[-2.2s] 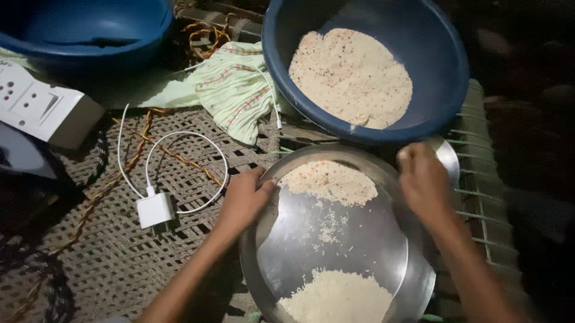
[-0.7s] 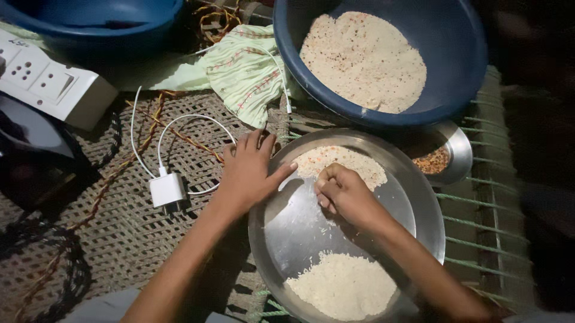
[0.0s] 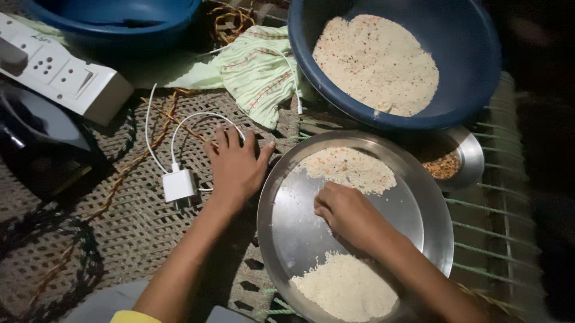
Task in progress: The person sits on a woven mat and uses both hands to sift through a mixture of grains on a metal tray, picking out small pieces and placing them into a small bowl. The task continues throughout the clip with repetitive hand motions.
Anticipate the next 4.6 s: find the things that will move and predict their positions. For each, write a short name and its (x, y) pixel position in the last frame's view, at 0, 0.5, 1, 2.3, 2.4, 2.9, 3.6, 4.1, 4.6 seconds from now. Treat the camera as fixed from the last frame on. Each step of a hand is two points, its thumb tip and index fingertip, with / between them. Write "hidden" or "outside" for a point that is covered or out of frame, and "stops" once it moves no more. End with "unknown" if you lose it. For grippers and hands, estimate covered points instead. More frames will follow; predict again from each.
left hand: (271, 144)/(250, 131) (272, 145)/(250, 131) (276, 152)/(250, 138) (244, 124)/(229, 114) (244, 125)/(231, 117) (244, 124)/(234, 120) (250, 125)/(240, 125) (257, 129)/(248, 128) (255, 131)/(248, 132)
right hand: (316, 210)/(321, 209) (367, 178)/(363, 179) (339, 206)/(330, 210) (307, 200)/(303, 199) (297, 207)/(297, 203) (274, 208)/(281, 204) (267, 243)/(268, 226) (275, 241)/(268, 223) (284, 268)/(280, 262)

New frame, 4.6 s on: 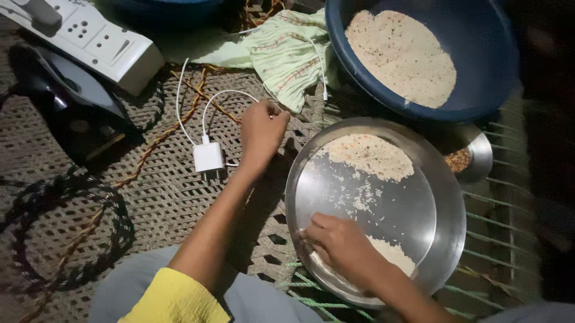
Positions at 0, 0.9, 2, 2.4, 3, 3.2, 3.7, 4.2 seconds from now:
left hand: (286, 114)/(277, 115) (288, 113)/(280, 116) (298, 157)/(285, 154) (310, 152)/(290, 162) (310, 144)/(287, 163) (305, 128)/(290, 151) (305, 150)/(299, 158) (307, 147)/(304, 154)
right hand: (308, 243)/(305, 237) (299, 245)/(305, 228) (479, 166)/(478, 153) (379, 229)/(357, 208) (352, 207)/(332, 190) (329, 229)/(309, 212) (331, 187)/(312, 168) (328, 194)/(324, 184)

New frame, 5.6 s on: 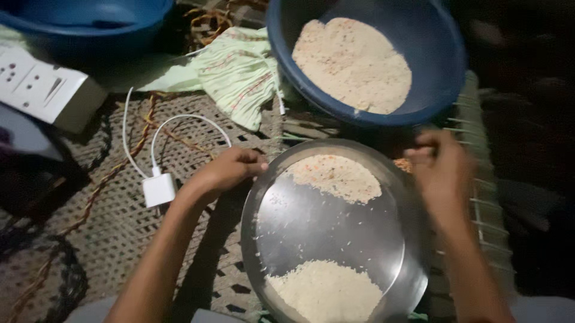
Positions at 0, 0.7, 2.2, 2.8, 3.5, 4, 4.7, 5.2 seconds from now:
round steel tray: (335, 235) (335, 235) (335, 235) (335, 235) (335, 235) (335, 235) (341, 251) (335, 246)
left hand: (266, 168)/(265, 174) (260, 169)/(261, 171) (260, 168)/(262, 164) (260, 168)/(261, 162) (264, 163)/(259, 162) (264, 164)/(263, 160) (264, 175)/(262, 160) (262, 162)/(267, 168)
right hand: (408, 153)/(419, 144) (263, 224)/(261, 219) (343, 177)/(348, 182) (352, 185)/(360, 190) (299, 249)/(313, 204) (301, 252)/(302, 204) (324, 265)/(311, 218) (286, 196)/(277, 181)

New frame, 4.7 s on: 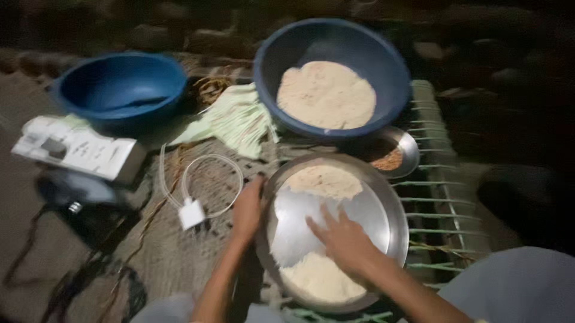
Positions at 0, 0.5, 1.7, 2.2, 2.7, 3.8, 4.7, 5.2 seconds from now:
round steel tray: (332, 233) (328, 232) (324, 233) (321, 230) (319, 226) (316, 221) (319, 218) (319, 218)
left hand: (267, 193)/(263, 182) (263, 183)/(268, 188) (262, 187)/(263, 176) stops
right hand: (327, 254)/(308, 218) (284, 203)/(276, 194) (280, 269)/(263, 260) (291, 260)/(279, 266) (306, 236)/(300, 247) (333, 265)/(325, 260) (333, 205)/(315, 188) (307, 203)/(302, 197)

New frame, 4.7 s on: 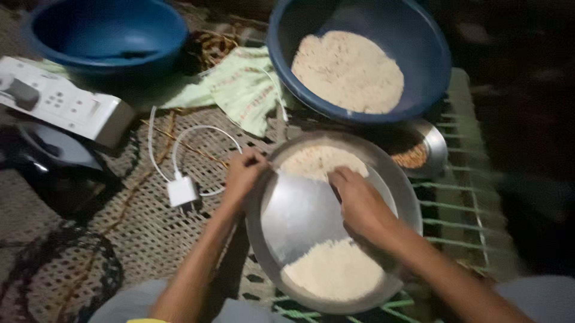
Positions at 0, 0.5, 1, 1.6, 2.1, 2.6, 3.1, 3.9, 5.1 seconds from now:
round steel tray: (333, 222) (333, 222) (333, 222) (333, 222) (333, 222) (333, 222) (333, 222) (333, 222) (340, 206)
left hand: (265, 163)/(264, 166) (269, 164)/(268, 168) (269, 163)/(268, 166) (233, 187)/(211, 167) (141, 276)/(141, 273) unknown
right hand: (348, 199)/(331, 176) (319, 192)/(314, 185) (324, 196)/(308, 181) (442, 217)/(469, 179) (469, 239)/(491, 206) (449, 247)/(464, 224) (516, 288)/(531, 269) (364, 205)/(356, 189) (338, 210)/(321, 187)

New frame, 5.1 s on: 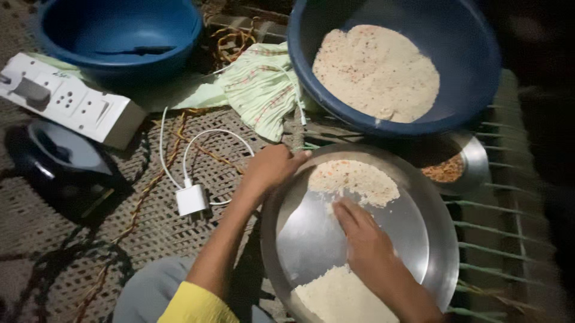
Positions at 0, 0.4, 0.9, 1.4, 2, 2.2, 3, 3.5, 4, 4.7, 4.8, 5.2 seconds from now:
round steel tray: (359, 240) (357, 241) (361, 242) (363, 242) (358, 241) (360, 240) (367, 240) (377, 242) (352, 236) (355, 237) (354, 239) (361, 241)
small steel bowl: (451, 162) (451, 162) (451, 162) (451, 162) (451, 162) (451, 162) (451, 162) (461, 162) (464, 166) (485, 212) (485, 217) (479, 211)
left hand: (307, 153)/(283, 168) (310, 153)/(286, 167) (315, 150)/(297, 163) (315, 148)/(293, 161) (310, 148)/(290, 161) (311, 148)/(291, 162) (313, 148)/(293, 161) (312, 169)/(304, 169) (286, 162)/(270, 163) (291, 163)/(276, 163) stops
right hand: (354, 233)/(336, 206) (371, 221)/(360, 212) (385, 216)/(369, 200) (385, 224)/(361, 198) (345, 230)/(337, 222) (339, 253)/(343, 249) (426, 192)/(418, 197) (468, 201)/(459, 185) (467, 208)/(465, 193) (502, 258)/(511, 241) (504, 262)/(516, 246) (503, 243)/(528, 246)

